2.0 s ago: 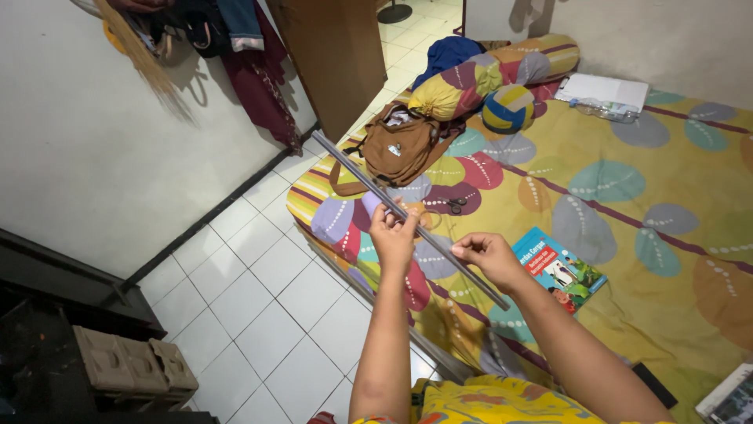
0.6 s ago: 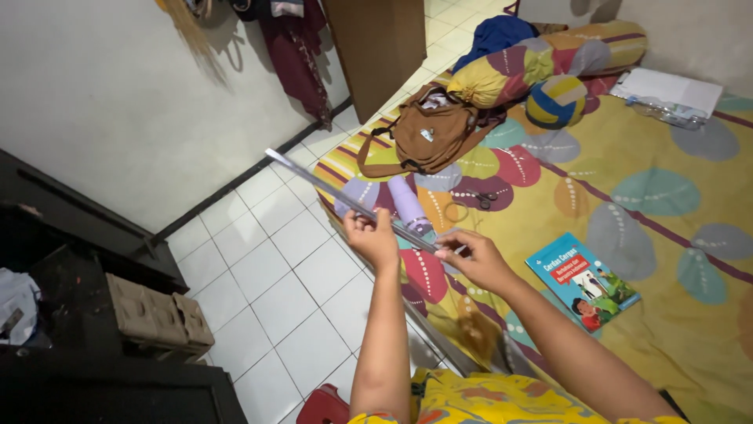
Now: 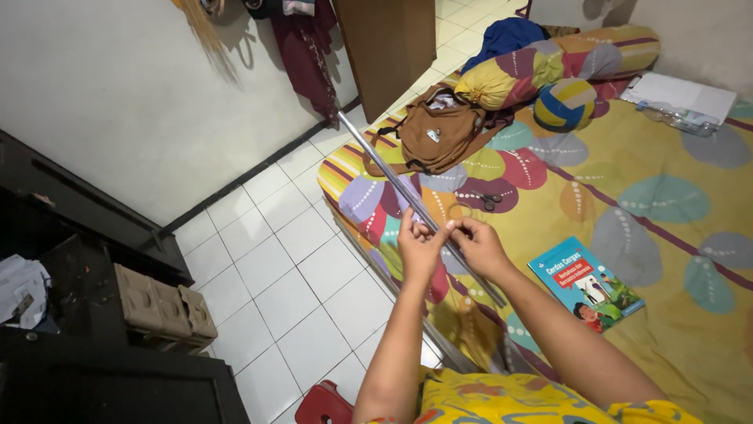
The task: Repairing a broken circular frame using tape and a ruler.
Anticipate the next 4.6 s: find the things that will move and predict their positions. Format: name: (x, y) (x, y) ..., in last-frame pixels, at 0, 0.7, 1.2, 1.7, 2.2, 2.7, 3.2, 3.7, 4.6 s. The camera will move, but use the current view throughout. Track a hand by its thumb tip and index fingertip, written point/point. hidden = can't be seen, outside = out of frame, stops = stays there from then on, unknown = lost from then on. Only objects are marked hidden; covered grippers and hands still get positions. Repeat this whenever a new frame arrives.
roll of clear plastic film: (421, 210) (417, 205) (410, 199) (410, 201) (394, 208) (390, 204) (395, 200) (393, 197) (417, 226)
left hand: (450, 224)/(414, 204) (443, 223)/(427, 204) (439, 215)/(414, 198) (442, 223)/(413, 196) (426, 221)/(398, 201) (422, 216)/(394, 197) (426, 212)/(396, 187) (425, 210)/(395, 187) (434, 230)/(410, 197)
right hand: (451, 229)/(448, 230) (452, 240)/(449, 235) (457, 238)/(458, 238) (458, 239)/(455, 241) (462, 241)/(455, 249) (457, 246)/(463, 252) (467, 242)/(464, 251) (464, 246)/(459, 254) (507, 235)/(493, 252)

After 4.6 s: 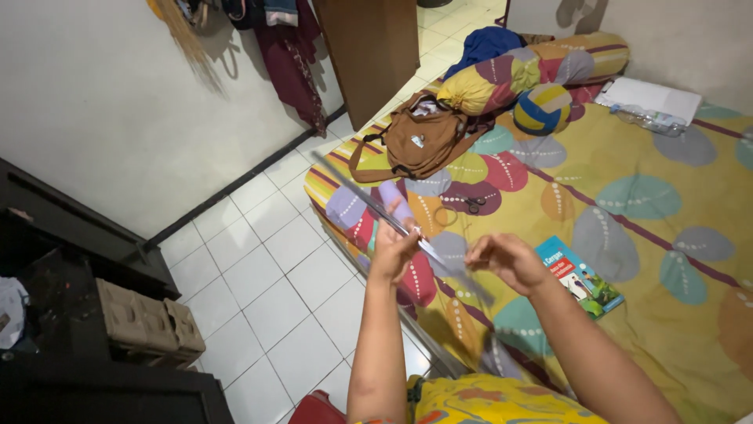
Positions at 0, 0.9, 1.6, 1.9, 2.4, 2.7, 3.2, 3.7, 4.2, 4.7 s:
roll of clear plastic film: (402, 228) (546, 243) (644, 262) (653, 250) (644, 242) (635, 238) (597, 281) (603, 321) (611, 275) (592, 323)
left hand: (418, 232)/(395, 201) (536, 237)/(549, 237) (615, 239)/(625, 237) (596, 235)/(606, 233) (563, 237)/(558, 212) (558, 240)/(543, 219) (540, 303)/(551, 310) (559, 261)/(560, 265) (536, 249)/(532, 258) (566, 243)/(559, 244)
right hand: (489, 234)/(476, 251) (542, 274)/(545, 266) (629, 266)/(620, 259) (636, 261)/(646, 249) (628, 252)/(639, 249) (616, 248)/(624, 236) (594, 289)/(599, 285) (589, 307)/(594, 313) (593, 275)/(599, 281) (579, 317)/(579, 315)

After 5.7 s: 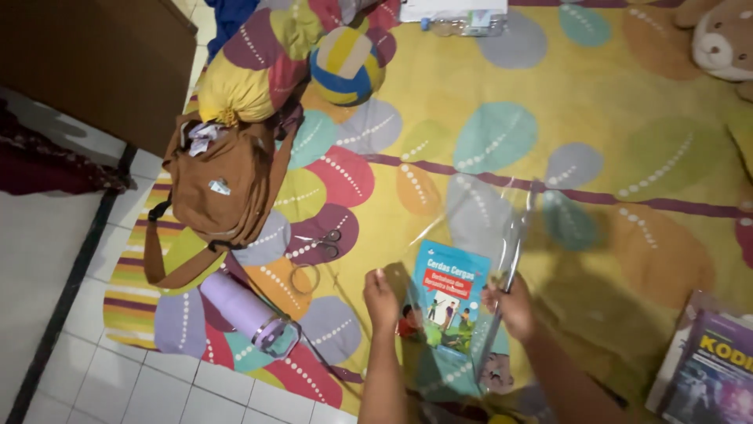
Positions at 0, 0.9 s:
roll of clear plastic film: (504, 283) (499, 241)
blue Cerdas Cergas textbook: (445, 299) (456, 286)
left hand: (381, 275)/(382, 278) (416, 291)/(401, 288)
right hand: (487, 284)/(495, 282) (501, 273)/(489, 256)

